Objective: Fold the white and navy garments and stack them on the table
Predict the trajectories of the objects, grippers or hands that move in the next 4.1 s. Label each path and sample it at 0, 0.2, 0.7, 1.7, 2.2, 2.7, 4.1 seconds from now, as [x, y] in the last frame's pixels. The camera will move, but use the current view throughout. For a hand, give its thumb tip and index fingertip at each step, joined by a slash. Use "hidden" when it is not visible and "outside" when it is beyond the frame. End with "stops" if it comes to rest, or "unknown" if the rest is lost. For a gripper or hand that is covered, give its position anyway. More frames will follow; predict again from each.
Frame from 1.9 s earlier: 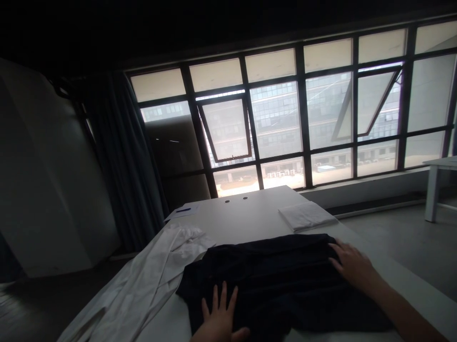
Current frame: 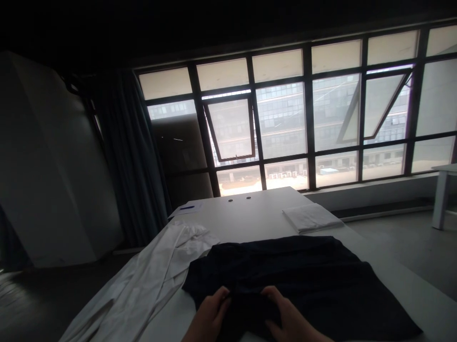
navy shirt: [289, 282] [291, 279] [289, 277] [289, 285] [288, 285] [287, 285] [279, 283]
left hand: [231, 298]/[234, 300] [228, 295]/[231, 296] [242, 317]/[243, 304] [206, 338]/[217, 333] unknown
right hand: [271, 326]/[263, 296] [270, 301]/[267, 286] [270, 311]/[265, 295] [349, 323]/[325, 303] unknown

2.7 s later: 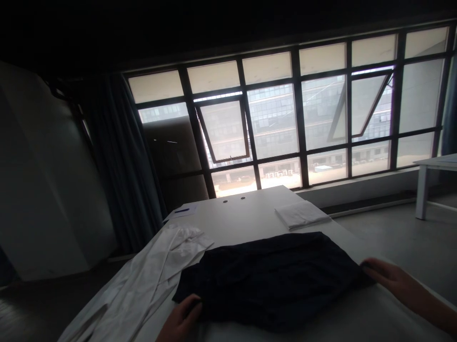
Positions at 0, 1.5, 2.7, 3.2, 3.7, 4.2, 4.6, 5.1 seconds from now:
navy shirt: [275, 280] [268, 279] [275, 298] [268, 292] [272, 286] [272, 287] [275, 282] [276, 280]
left hand: [201, 305]/[204, 302] [215, 299]/[219, 290] [211, 318]/[218, 302] [209, 270]/[216, 268] [213, 250]/[216, 250] [212, 255]/[215, 249] [211, 255]/[215, 252] [216, 254]/[219, 253]

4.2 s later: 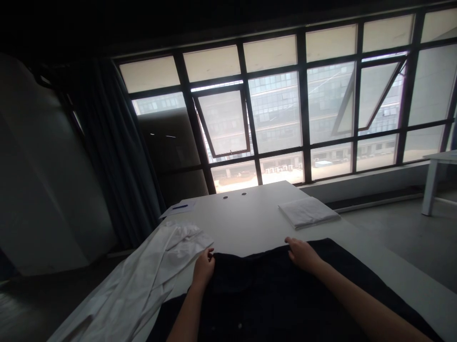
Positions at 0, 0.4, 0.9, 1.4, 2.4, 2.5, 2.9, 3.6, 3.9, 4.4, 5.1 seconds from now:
navy shirt: [278, 294] [282, 289] [283, 287] [284, 285] [286, 280] [286, 280] [285, 280] [281, 285] stops
left hand: [211, 257]/[214, 249] [210, 256]/[215, 252] [216, 255]/[219, 254] [219, 256]/[222, 256] [239, 284]/[240, 280] [236, 286]/[239, 283] [251, 281]/[248, 259] [234, 268]/[226, 252] unknown
right hand: [291, 252]/[286, 245] [247, 255]/[245, 253] [252, 260]/[248, 258] [251, 266]/[244, 250] [254, 257]/[250, 255] [255, 258]/[251, 256] [251, 260]/[244, 255] [246, 260]/[250, 246] [270, 255]/[271, 242] [329, 236]/[328, 232] [327, 234]/[329, 237]

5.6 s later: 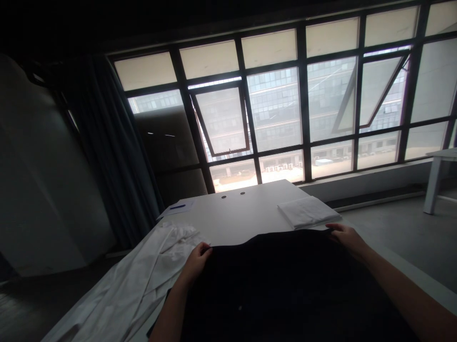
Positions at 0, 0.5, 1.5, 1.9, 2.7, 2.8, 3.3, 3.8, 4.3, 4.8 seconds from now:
navy shirt: [275, 287] [280, 303] [288, 303] [288, 302] [284, 302] stops
left hand: [215, 247]/[211, 251] [202, 290]/[204, 285] [276, 307]/[277, 292] [278, 301]/[278, 299] [261, 287]/[253, 261] [261, 288]/[252, 260] unknown
right hand: [331, 232]/[324, 227] [347, 263]/[347, 258] [337, 268]/[337, 263] [297, 271]/[295, 268] [337, 241]/[341, 241] [342, 242]/[347, 245] [339, 244]/[342, 246] [346, 249]/[343, 247] [352, 248]/[349, 248] [298, 292]/[289, 268]

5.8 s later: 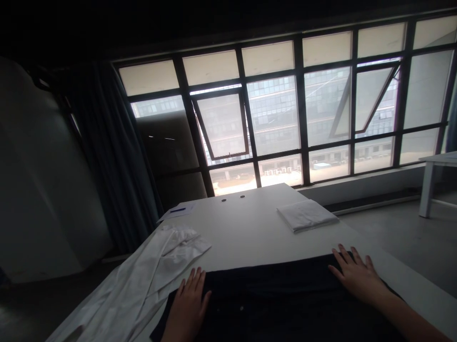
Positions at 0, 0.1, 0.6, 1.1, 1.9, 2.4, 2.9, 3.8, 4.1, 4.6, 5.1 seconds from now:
navy shirt: [282, 302] [282, 302] [282, 302] [282, 302] [282, 302] [285, 302] [294, 293] [296, 293] [298, 293] [307, 293] [333, 291]
left hand: [213, 292]/[208, 273] [222, 296]/[221, 274] [255, 334]/[253, 290] [255, 330]/[251, 289] [252, 326]/[245, 287] [251, 327]/[245, 288] [247, 312]/[241, 279] [198, 292]/[182, 284] [201, 293]/[193, 290] [212, 272]/[209, 260] [291, 279]/[282, 267]
right hand: [332, 269]/[332, 251] [328, 270]/[326, 252] [324, 285]/[317, 262] [328, 284]/[320, 259] [357, 270]/[368, 279] [358, 269]/[363, 279] unknown

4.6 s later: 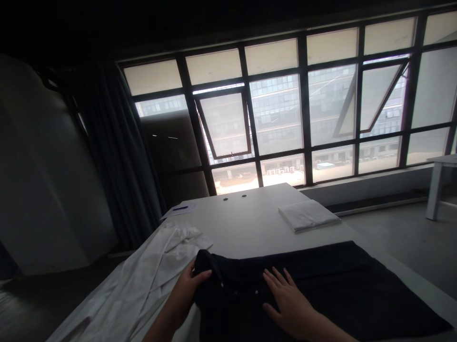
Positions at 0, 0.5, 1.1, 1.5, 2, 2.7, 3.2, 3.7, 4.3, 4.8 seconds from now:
navy shirt: [306, 293] [332, 292] [328, 289] [329, 291] stops
left hand: [212, 269]/[210, 258] [289, 279]/[281, 267] [267, 327]/[260, 332] [261, 330]/[261, 331] [252, 321]/[253, 326] [249, 251]/[249, 258] [248, 255]/[249, 258] [281, 291]/[270, 262] [284, 293]/[266, 262] [286, 293]/[268, 262]
right hand: [265, 304]/[262, 274] [288, 260]/[284, 259] [276, 328]/[274, 328] [294, 332]/[279, 332] [292, 334]/outside [262, 250]/[262, 250] [269, 251]/[267, 252] [269, 250]/[268, 252] [288, 269]/[287, 253] [365, 254]/[378, 257]

